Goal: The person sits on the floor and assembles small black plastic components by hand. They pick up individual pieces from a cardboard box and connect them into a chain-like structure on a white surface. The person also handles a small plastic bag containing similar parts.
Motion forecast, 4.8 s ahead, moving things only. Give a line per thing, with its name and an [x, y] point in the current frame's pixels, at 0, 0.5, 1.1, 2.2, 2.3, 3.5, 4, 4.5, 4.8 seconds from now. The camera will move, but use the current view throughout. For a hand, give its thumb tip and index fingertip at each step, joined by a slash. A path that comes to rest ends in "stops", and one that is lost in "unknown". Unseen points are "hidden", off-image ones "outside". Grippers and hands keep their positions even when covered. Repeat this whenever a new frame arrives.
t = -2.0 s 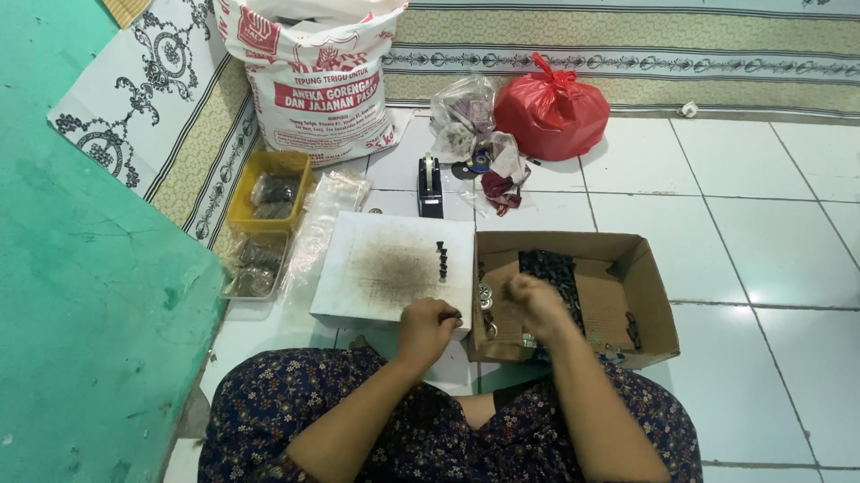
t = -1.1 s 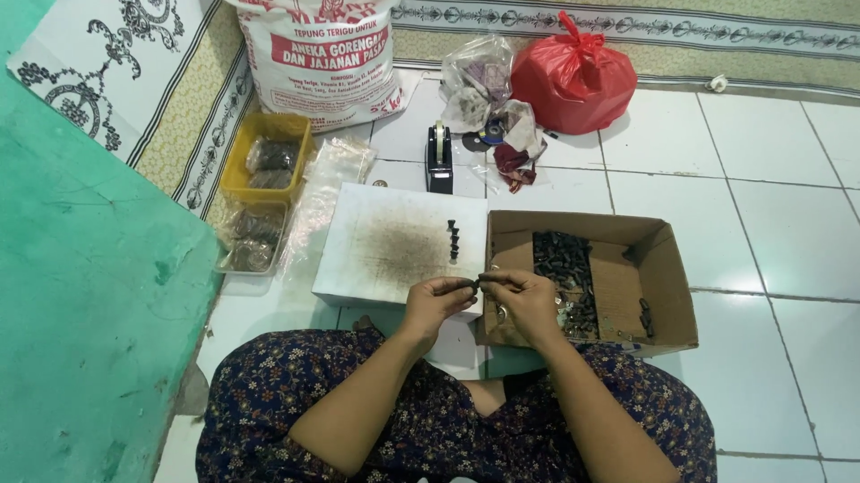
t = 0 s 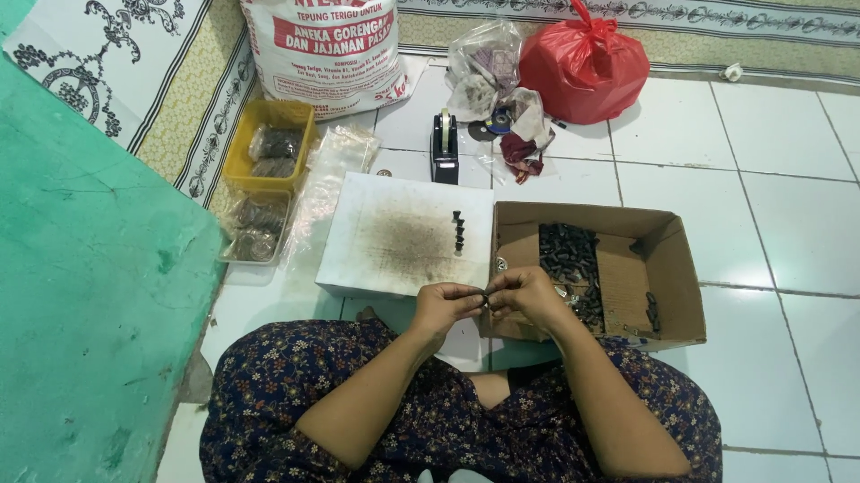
small black plastic component: [485, 298] [463, 260] [446, 214] [456, 219] stops
left hand: [484, 299]/[479, 292] [465, 262]/[460, 255] [441, 242]/[439, 220] [556, 299]/[556, 294] [556, 307]/[557, 303] [561, 286]/[560, 275] [575, 291]/[555, 263] [577, 301]/[556, 268] [574, 300]/[562, 282]
right hand: [488, 302]/[487, 290] [467, 264]/[467, 253] [455, 214]/[455, 211] [583, 301]/[585, 292] [584, 296]/[585, 288] [567, 285]/[568, 275] [573, 279]/[573, 279] [568, 292]/[570, 288] [567, 288]/[566, 286]

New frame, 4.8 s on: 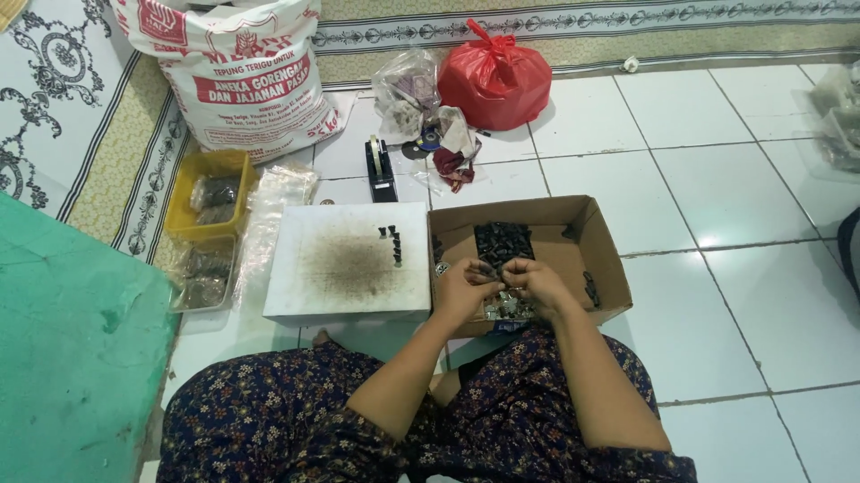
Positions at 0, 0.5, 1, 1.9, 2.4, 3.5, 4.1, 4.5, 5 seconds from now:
small black plastic component: [496, 275] [491, 272] [475, 288] [451, 282] [454, 294] [463, 299] [389, 238] [382, 239] [389, 241]
left hand: [500, 286]/[488, 271] [495, 282]/[485, 269] [483, 296]/[471, 285] [445, 280]/[450, 284] [448, 289]/[451, 292] [462, 300]/[459, 296] [373, 244]/[371, 239] [376, 252]/[375, 242] [379, 256]/[378, 245]
right hand: [499, 277]/[499, 275] [491, 270]/[491, 269] [549, 247]/[548, 245] [459, 276]/[455, 264] [457, 292]/[452, 284] [461, 304]/[461, 295] [396, 235]/[395, 230] [391, 232]/[391, 232] [415, 227]/[415, 222]

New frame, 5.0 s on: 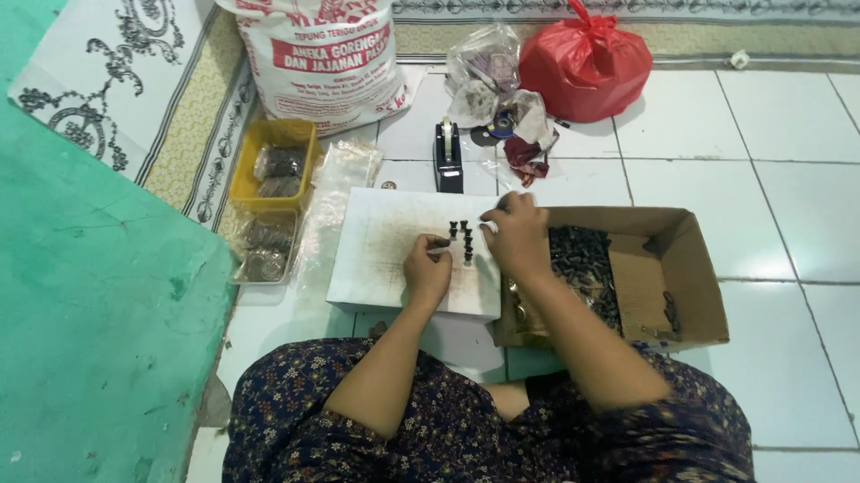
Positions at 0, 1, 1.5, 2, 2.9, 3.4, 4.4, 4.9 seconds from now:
small black plastic component: hidden hidden hidden [559, 288] [566, 291] [534, 317] [522, 305] [533, 318]
left hand: [444, 255]/[444, 243] [548, 291]/[550, 292] [550, 290]/[553, 287] [553, 290]/[560, 283] [564, 300]/[566, 295] [543, 322]/[539, 317] [521, 310]/[523, 301] [529, 319]/[530, 311]
right hand: [486, 229]/[486, 224] [575, 287]/[571, 285] [567, 288]/[562, 285] [571, 292]/[570, 288] [574, 292]/[576, 286] [588, 288]/[585, 283] [531, 305]/[532, 300] [535, 322]/[540, 315]

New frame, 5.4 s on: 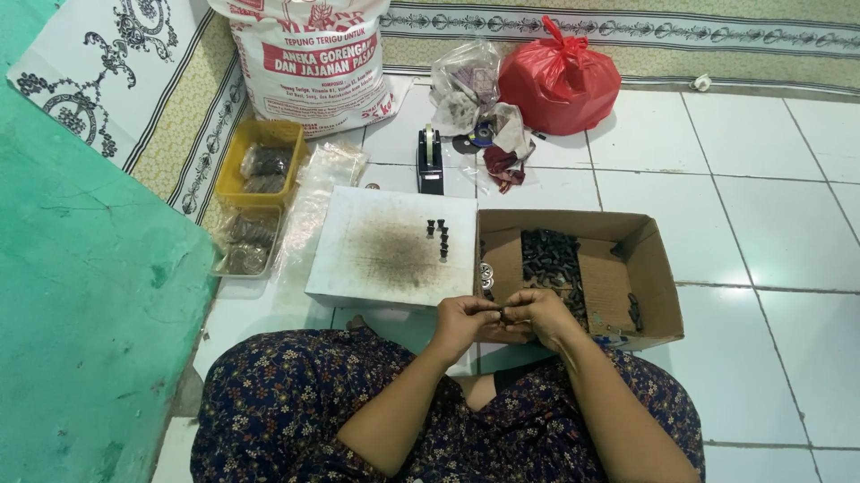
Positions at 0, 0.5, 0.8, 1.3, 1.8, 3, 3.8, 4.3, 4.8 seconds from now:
small black plastic component: [503, 314] [506, 302] [502, 305] [447, 266] [434, 241] stops
left hand: [497, 314]/[499, 304] [504, 307]/[501, 295] [497, 305]/[495, 295] [446, 268]/[445, 261] [419, 247]/[421, 238] [529, 300]/[536, 295] [539, 287]/[543, 286] [552, 291]/[551, 287] [536, 298]/[536, 296]
right hand: [498, 313]/[503, 311] [504, 301]/[507, 302] [498, 302]/[501, 303] [449, 274]/[451, 265] [442, 243]/[440, 240] [567, 295]/[564, 289] [556, 286]/[552, 280] [551, 290]/[552, 282] [538, 291]/[535, 287]

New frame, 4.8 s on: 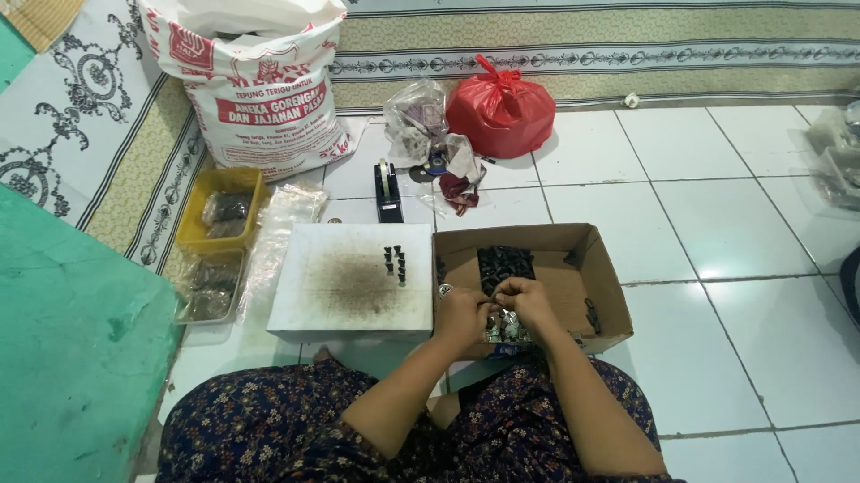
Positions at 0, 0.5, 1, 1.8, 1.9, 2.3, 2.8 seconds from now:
small black plastic component: [492, 301] [438, 312] [432, 309] [441, 327] [443, 328] [443, 332] [414, 299]
left hand: [488, 305]/[488, 303] [434, 315]/[430, 309] [427, 312]/[429, 306] [438, 328]/[436, 323] [440, 331]/[439, 325] [443, 332]/[441, 329] [412, 299]/[413, 296]
right hand: [492, 299]/[489, 295] [503, 279]/[506, 273] [437, 303]/[439, 298] [443, 331]/[446, 324] [442, 336]/[444, 329] [439, 337]/[442, 328] [415, 309]/[417, 296]

